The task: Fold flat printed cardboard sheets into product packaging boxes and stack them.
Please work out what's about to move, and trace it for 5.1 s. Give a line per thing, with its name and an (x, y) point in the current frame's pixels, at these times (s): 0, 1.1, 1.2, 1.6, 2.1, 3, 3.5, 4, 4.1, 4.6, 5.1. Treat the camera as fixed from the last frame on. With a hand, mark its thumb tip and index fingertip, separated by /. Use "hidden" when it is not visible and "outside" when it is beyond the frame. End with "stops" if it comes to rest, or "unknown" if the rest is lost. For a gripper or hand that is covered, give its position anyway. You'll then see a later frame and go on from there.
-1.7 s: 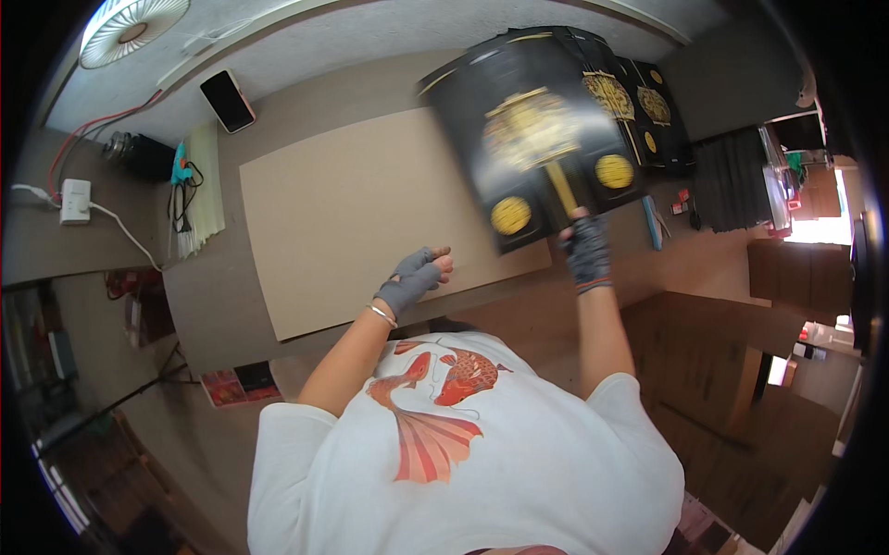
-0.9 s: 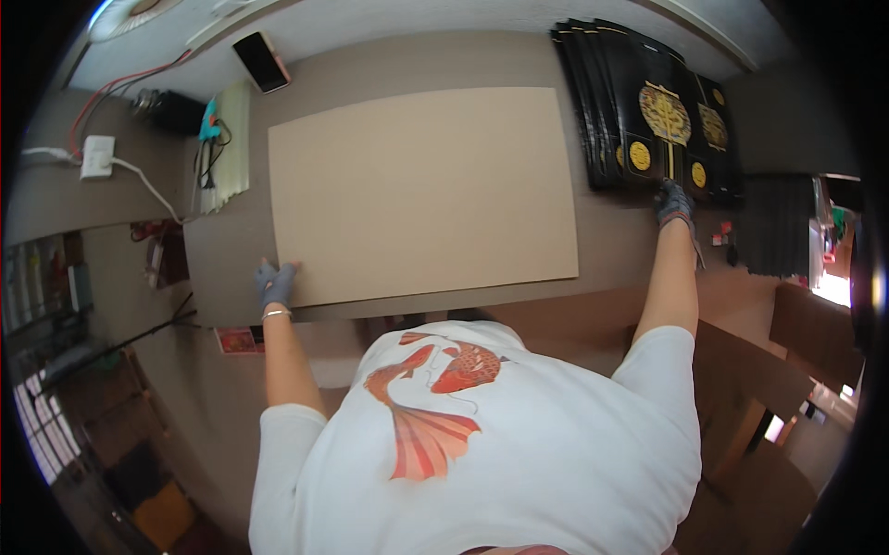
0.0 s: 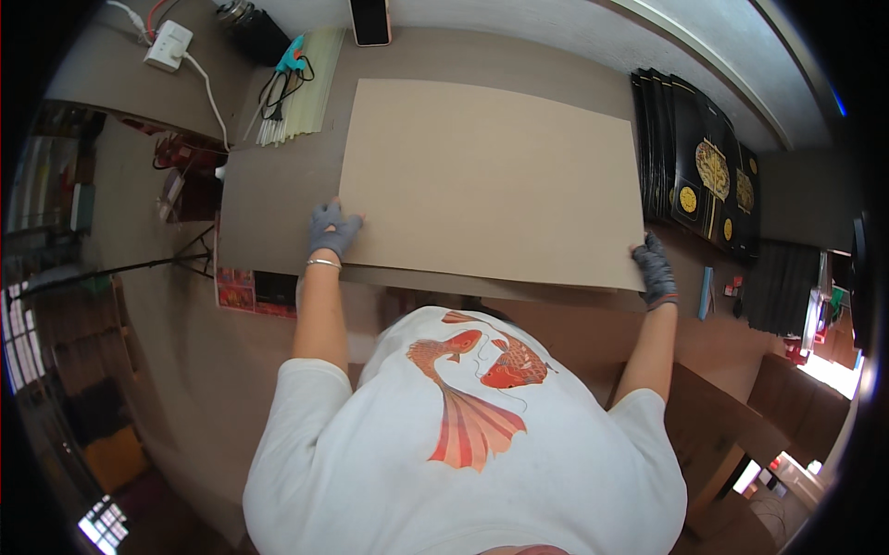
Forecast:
black and gold printed cardboard sheet: (496, 180) (507, 184) (507, 184) (505, 187) (481, 179) (478, 180) (480, 172) (486, 163) (487, 158) (489, 162) (486, 169)
left hand: (360, 216)/(333, 199) (463, 232)/(469, 168) (450, 236)/(470, 166) unknown
right hand: (629, 245)/(637, 229) (631, 197)/(615, 198) (634, 189)/(619, 191) (636, 182)/(612, 180) (487, 189)/(498, 149) (480, 204)/(491, 160) (480, 206)/(492, 161) (486, 198)/(496, 153) (488, 187)/(496, 144) (520, 155)/(530, 115) (487, 213)/(487, 190)

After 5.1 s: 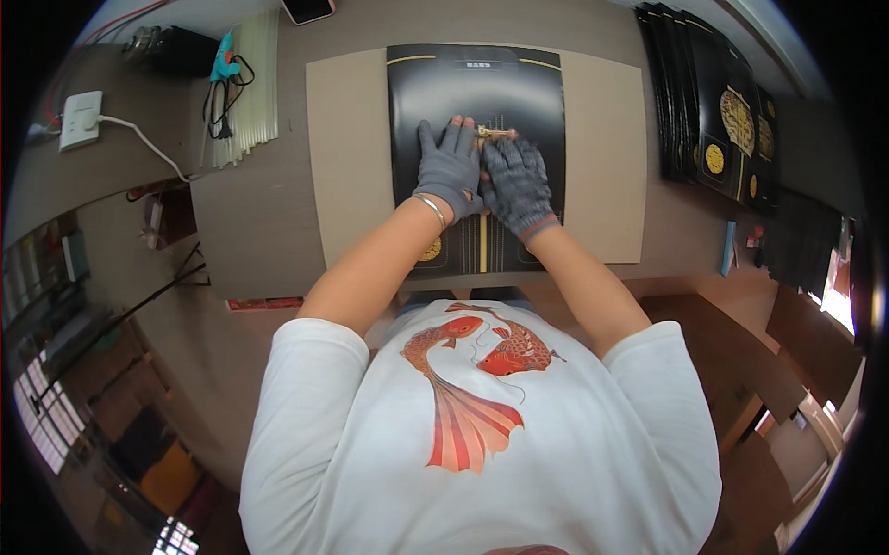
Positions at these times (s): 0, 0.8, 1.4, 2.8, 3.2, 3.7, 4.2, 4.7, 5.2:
black and gold printed cardboard sheet: (479, 155) (467, 157) (477, 165) (465, 183) (484, 168) (497, 167) (496, 165) (492, 163) (489, 156)
left hand: (484, 208)/(471, 138) (433, 53)/(405, 8) (420, 288)/(415, 255) (360, 252)/(338, 236) (456, 246)/(479, 201) (474, 264)/(475, 209) (476, 256)/(468, 218) (497, 274)/(478, 226) (486, 256)/(482, 231)
right hand: (486, 189)/(483, 160) (468, 176)/(474, 134) (487, 269)/(483, 239) (404, 259)/(388, 188) (468, 145)/(465, 134) (479, 195)/(469, 150) (480, 198)/(468, 154) (484, 201)/(471, 154) (404, 222)/(375, 194)

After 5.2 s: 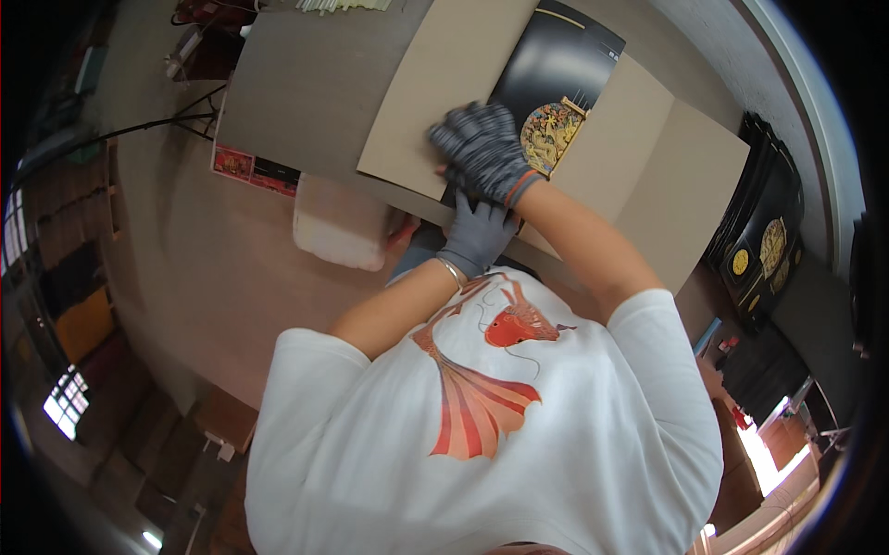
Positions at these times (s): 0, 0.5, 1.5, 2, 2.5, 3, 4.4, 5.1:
black and gold printed cardboard sheet: (575, 142) (565, 136) (582, 153) (579, 150) (571, 143) (573, 144) (574, 150) (598, 169)
left hand: (509, 226)/(519, 202) (509, 233)/(521, 207) (420, 186)/(415, 181) (561, 174)/(570, 111) (542, 167)/(561, 107) (547, 180)/(569, 128) (539, 174)/(560, 131) (489, 189)/(471, 196)
right hand: (457, 154)/(446, 114) (485, 12)/outside (380, 227)/(366, 193) (685, 272)/(691, 260) (519, 196)/(572, 140) (544, 202)/(591, 153) (513, 275)/(526, 245) (601, 260)/(596, 251)

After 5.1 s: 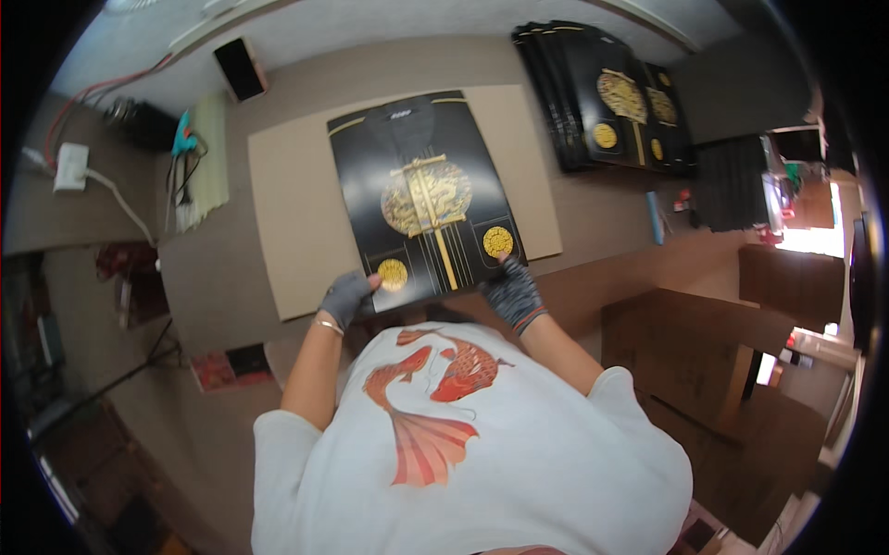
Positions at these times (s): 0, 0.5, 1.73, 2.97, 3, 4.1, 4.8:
black and gold printed cardboard sheet: (426, 196) (603, 100) (613, 94) stops
black and gold printed cardboard sheet: (299, 215) (299, 215) (399, 201) (393, 196) (393, 195) hidden (394, 196)
left hand: (378, 275)/(371, 290) (364, 247)/(357, 235) (335, 244)/(312, 211) unknown
right hand: (499, 253)/(492, 249) (618, 174)/(623, 175) (537, 201)/(536, 154) (403, 213)/(399, 181) (403, 214)/(399, 184) unknown

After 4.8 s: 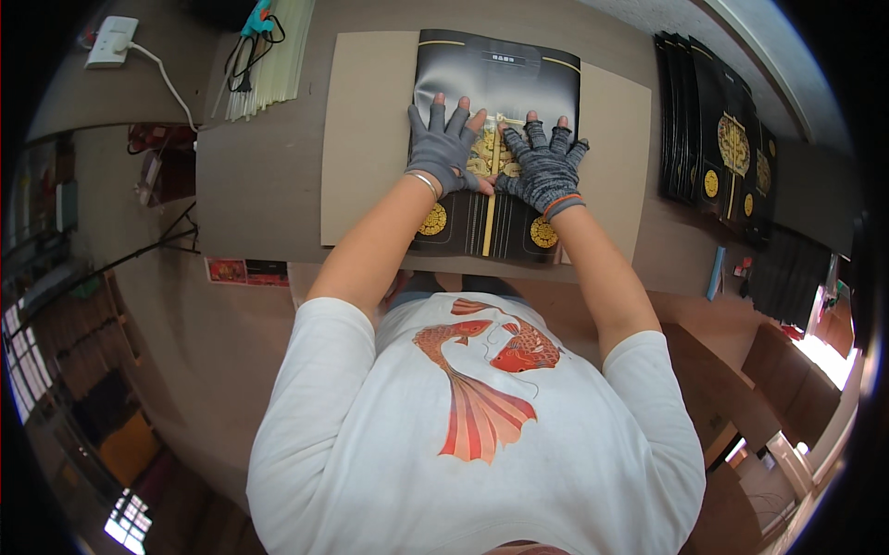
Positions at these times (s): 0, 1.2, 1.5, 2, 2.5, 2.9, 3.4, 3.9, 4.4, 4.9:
black and gold printed cardboard sheet: (496, 146) (494, 150) (493, 147) (494, 141) (492, 145) (493, 146) (494, 149) (497, 157) (508, 162) (512, 160)
left hand: (487, 194)/(478, 114) (483, 184)/(485, 128) (480, 189)/(479, 120) (463, 145)/(474, 92) (472, 74)/(466, 27) (465, 225)/(456, 166) (472, 256)/(463, 207) (473, 253)/(474, 213) (473, 253)/(472, 210) unknown
right hand: (492, 183)/(508, 127) (521, 152)/(526, 109) (513, 272)/(511, 243) (495, 164)/(501, 131) (495, 167)/(500, 133) (496, 160)/(500, 128) (490, 166)/(487, 134) (484, 189)/(482, 158) (547, 224)/(549, 200) (490, 197)/(501, 194)

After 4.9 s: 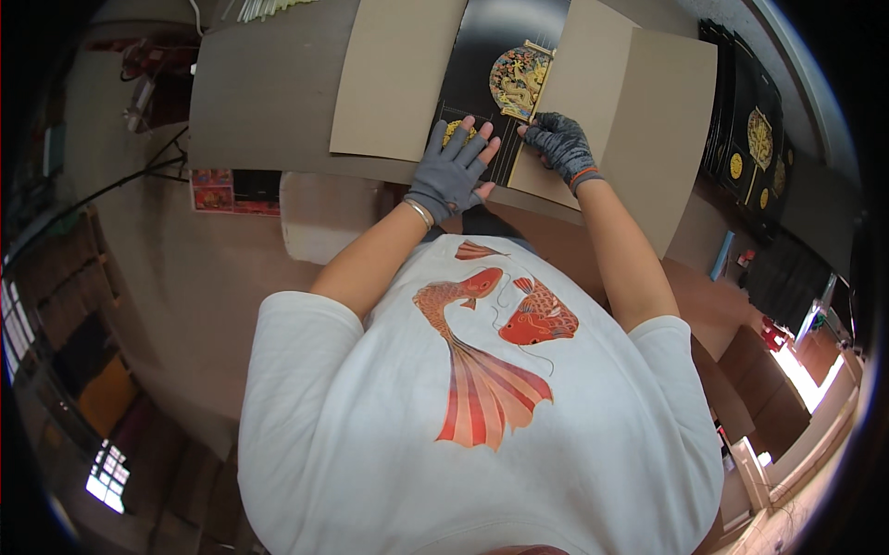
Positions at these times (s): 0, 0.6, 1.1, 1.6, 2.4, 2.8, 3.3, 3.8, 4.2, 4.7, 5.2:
black and gold printed cardboard sheet: (549, 94) (548, 87) (532, 76) (534, 61) (547, 88) (571, 111) (745, 134) (762, 137) stops
black and gold printed cardboard sheet: (389, 76) (389, 76) (389, 76) (389, 76) (389, 76) (389, 76) (389, 76) (540, 78) (538, 76) (594, 88) (552, 74)
right hand: (518, 129)/(527, 130) (523, 124)/(543, 113) (444, 6)/outside (408, 86)/(387, 70) (628, 151)/(614, 129) (592, 158)/(629, 144) (762, 172)/(781, 171) (648, 168)/(674, 150) (638, 187)/(669, 179) (720, 153)/(694, 126) (580, 108)/(605, 62)

